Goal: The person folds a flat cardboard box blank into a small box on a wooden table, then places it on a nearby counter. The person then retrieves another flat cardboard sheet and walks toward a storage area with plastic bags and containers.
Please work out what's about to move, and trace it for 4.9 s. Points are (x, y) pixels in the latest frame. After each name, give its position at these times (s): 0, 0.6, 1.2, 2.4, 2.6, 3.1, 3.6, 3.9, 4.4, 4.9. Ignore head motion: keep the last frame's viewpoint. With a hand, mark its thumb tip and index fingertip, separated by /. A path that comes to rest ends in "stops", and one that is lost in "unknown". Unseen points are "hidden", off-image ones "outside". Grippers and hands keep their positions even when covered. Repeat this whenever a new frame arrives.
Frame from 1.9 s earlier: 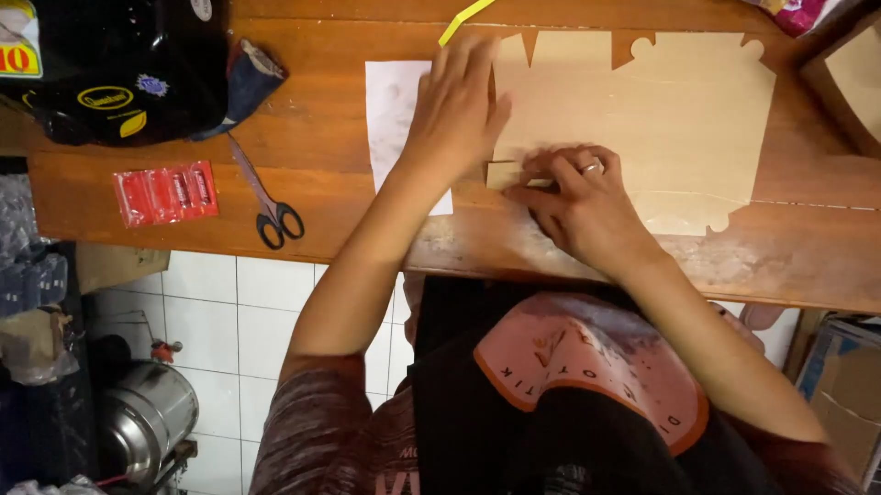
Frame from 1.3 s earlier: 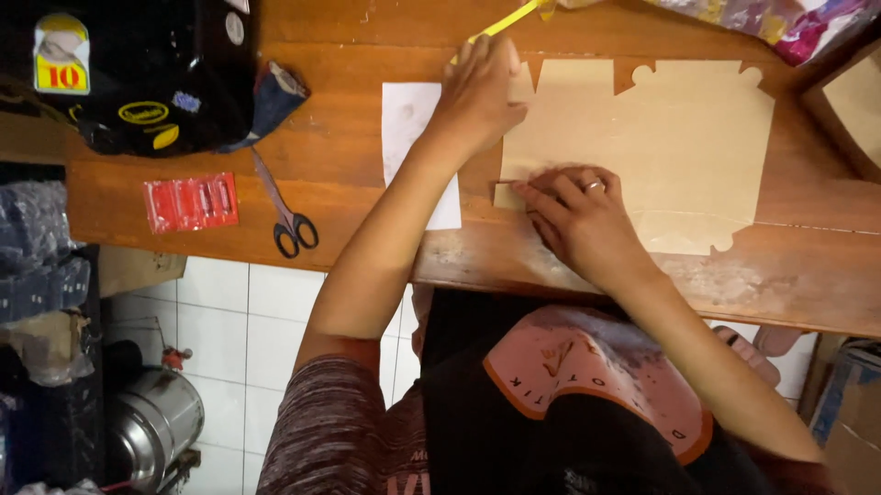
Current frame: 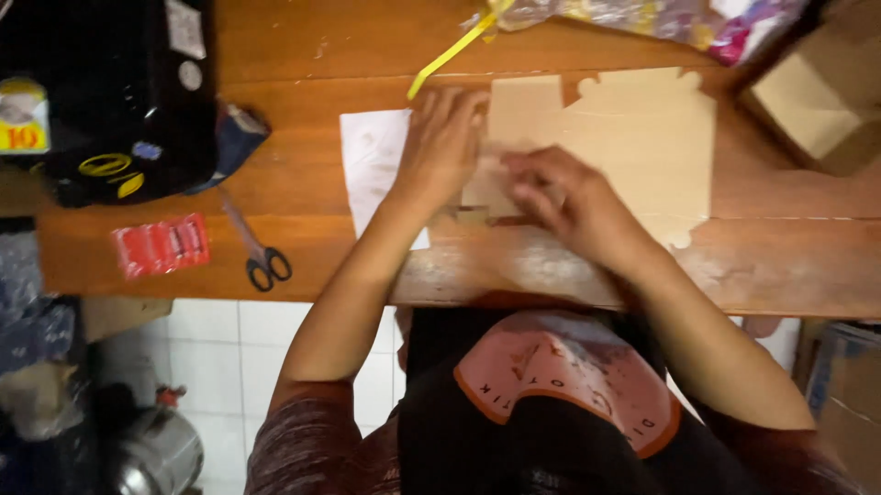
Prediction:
brown cardboard box blank: (589, 154) (585, 162) (581, 166) (574, 197) (563, 199) (564, 196) (565, 194) (575, 199) (566, 204) (573, 209)
left hand: (476, 121)/(485, 104) (467, 145)/(477, 102) (458, 146)/(492, 87) (552, 167)/(522, 135) (523, 160)/(510, 137) (521, 159)/(508, 131) (540, 169)/(560, 136) (555, 191)/(556, 141) (535, 164)/(549, 153) (568, 166)/(580, 149)
right hand: (515, 193)/(504, 166) (551, 112)/(529, 70) (542, 108)/(532, 108) (579, 147)/(595, 115) (576, 138)/(591, 115) (593, 142)/(574, 135) (568, 180)/(568, 143) (633, 156)/(642, 92) (625, 151)/(624, 110) (596, 203)/(625, 147)

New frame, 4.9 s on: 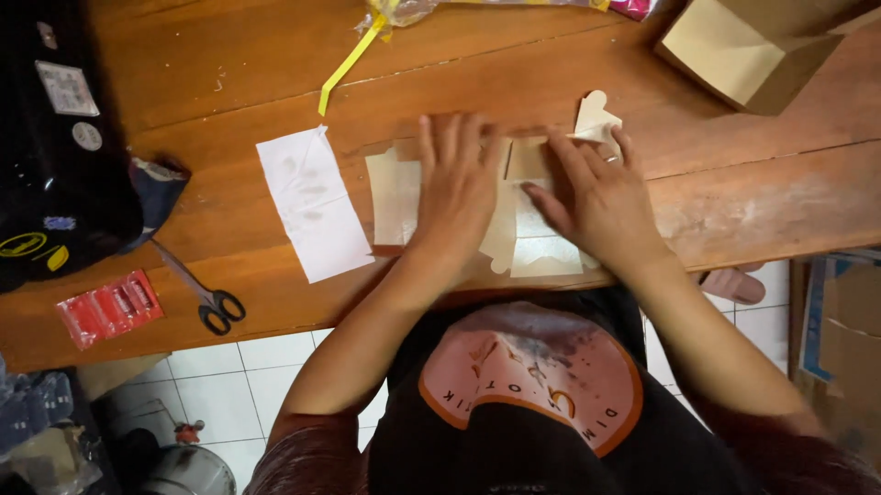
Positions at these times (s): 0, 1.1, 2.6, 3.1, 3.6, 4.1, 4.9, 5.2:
brown cardboard box blank: (507, 199) (506, 199) (497, 178) (484, 173) (469, 168) (471, 170) (460, 160) (458, 157)
left hand: (491, 157)/(501, 137) (540, 181)/(560, 134) (468, 238)/(461, 241) (462, 234)/(454, 235) (493, 246)/(480, 218) (496, 236)/(481, 219) (478, 218)/(475, 203) (521, 230)/(514, 202)
right hand: (530, 189)/(546, 127) (585, 155)/(594, 114) (502, 262)/(495, 228) (492, 232)/(491, 223) (486, 209)/(524, 154) (562, 246)/(550, 173) (526, 200)/(537, 189) (524, 191)/(568, 115)

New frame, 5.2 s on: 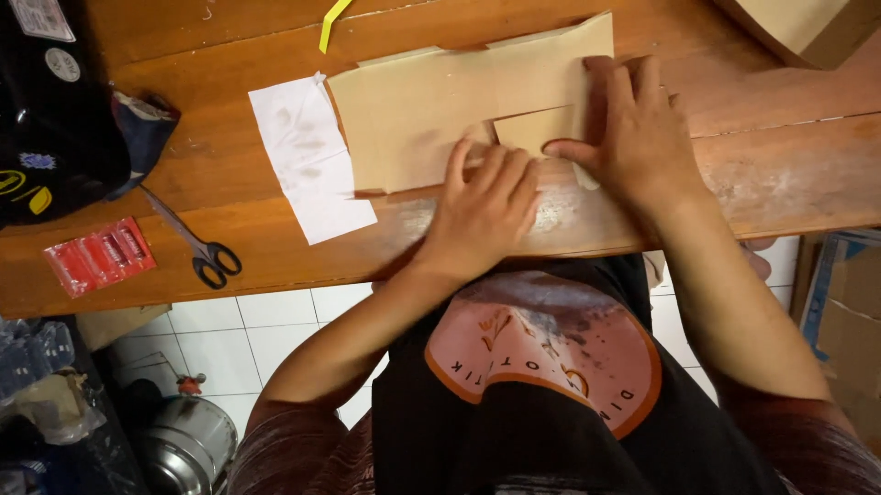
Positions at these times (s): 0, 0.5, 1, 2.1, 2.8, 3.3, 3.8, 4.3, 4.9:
brown cardboard box blank: (475, 107) (478, 107) (472, 105) (477, 130) (548, 71) (515, 96) (510, 101) (513, 89) (510, 88)
left hand: (539, 191)/(535, 160) (534, 163)/(537, 103) (527, 154)/(545, 144) (563, 182)/(581, 162) (489, 167)/(512, 153) (454, 182)/(464, 160) (463, 187)/(468, 169) (470, 147)/(450, 105) (465, 195)/(481, 158)
right hand: (544, 149)/(599, 64) (580, 175)/(614, 90) (585, 153)/(586, 146) (586, 81)/outside (644, 70)/(656, 71) (597, 177)/(561, 153) (580, 178)/(569, 169) (554, 148)/(593, 101) (559, 156)/(617, 72)

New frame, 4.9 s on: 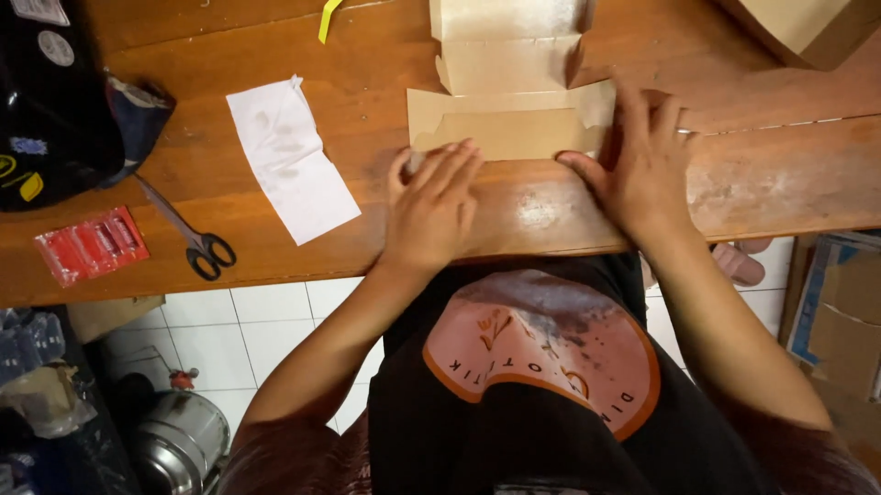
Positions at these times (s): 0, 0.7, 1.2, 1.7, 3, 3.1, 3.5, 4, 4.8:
brown cardboard box blank: (509, 85) (512, 124) (514, 118) (513, 92) (510, 79) (510, 83) (522, 133) (530, 163) (547, 71)
left hand: (463, 192)/(479, 156) (408, 203)/(466, 180) (455, 204)/(457, 172) (458, 180)/(455, 169) (486, 144)/(425, 86) (473, 150)/(402, 88) (412, 168)/(446, 133) (436, 189)/(472, 173) (485, 124)/(425, 60)
right hand: (558, 155)/(616, 72) (575, 241)/(590, 230) (606, 236)/(571, 165) (558, 168)/(572, 146) (551, 143)/(655, 54) (565, 147)/(616, 79) (621, 184)/(622, 201) (595, 162)/(584, 160) (586, 134)/(643, 108)

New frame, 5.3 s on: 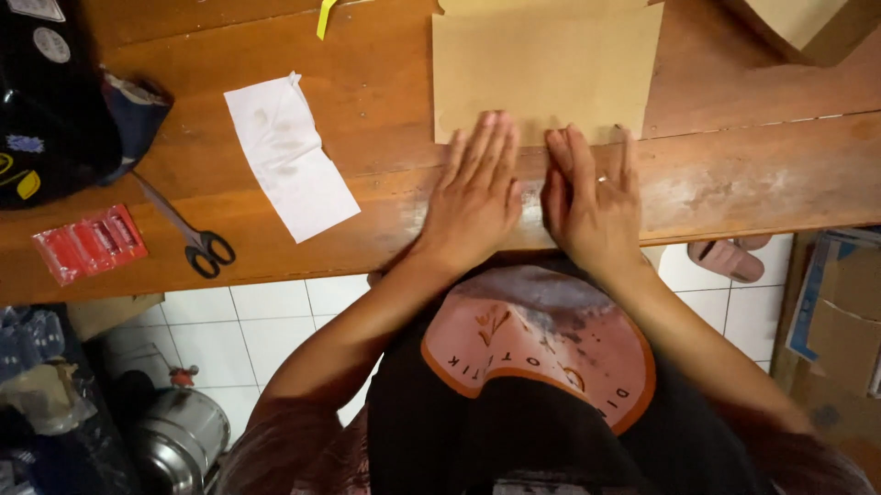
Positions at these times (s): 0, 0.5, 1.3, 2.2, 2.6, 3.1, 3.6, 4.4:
brown cardboard box blank: (544, 71) (547, 69) (534, 137) (527, 143) (521, 158) (519, 172) stops
left hand: (517, 181)/(517, 128) (450, 134)/(407, 80) (430, 121)/(408, 80) (435, 62)/(438, 25) (447, 65)/(449, 37) (428, 127)/(458, 103) (517, 141)/(529, 83) (456, 96)/(434, 52)
right hand: (553, 171)/(558, 126) (645, 112)/(685, 67) (648, 106)/(672, 68) (596, 20)/outside (584, 43)/(586, 22) (581, 87)/(557, 76) (549, 115)/(546, 57) (600, 102)/(621, 57)

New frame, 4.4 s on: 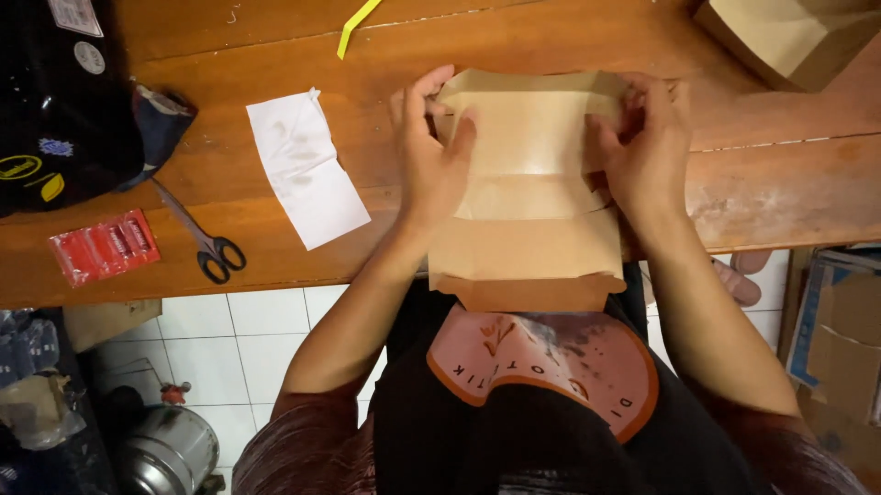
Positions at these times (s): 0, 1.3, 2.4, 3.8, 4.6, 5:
brown cardboard box blank: (527, 190) (513, 172) (487, 163) (556, 136) (560, 151) (558, 167)
left hand: (468, 112)/(449, 72) (539, 154)/(540, 140) (564, 173)/(554, 150) (476, 129)/(476, 121) (515, 136)/(512, 128) (520, 148)/(516, 139)
right hand: (601, 122)/(620, 81) (589, 157)/(638, 91) (581, 159)/(588, 140) (638, 115)/(629, 135) (534, 152)/(555, 151) (540, 157)/(558, 160)

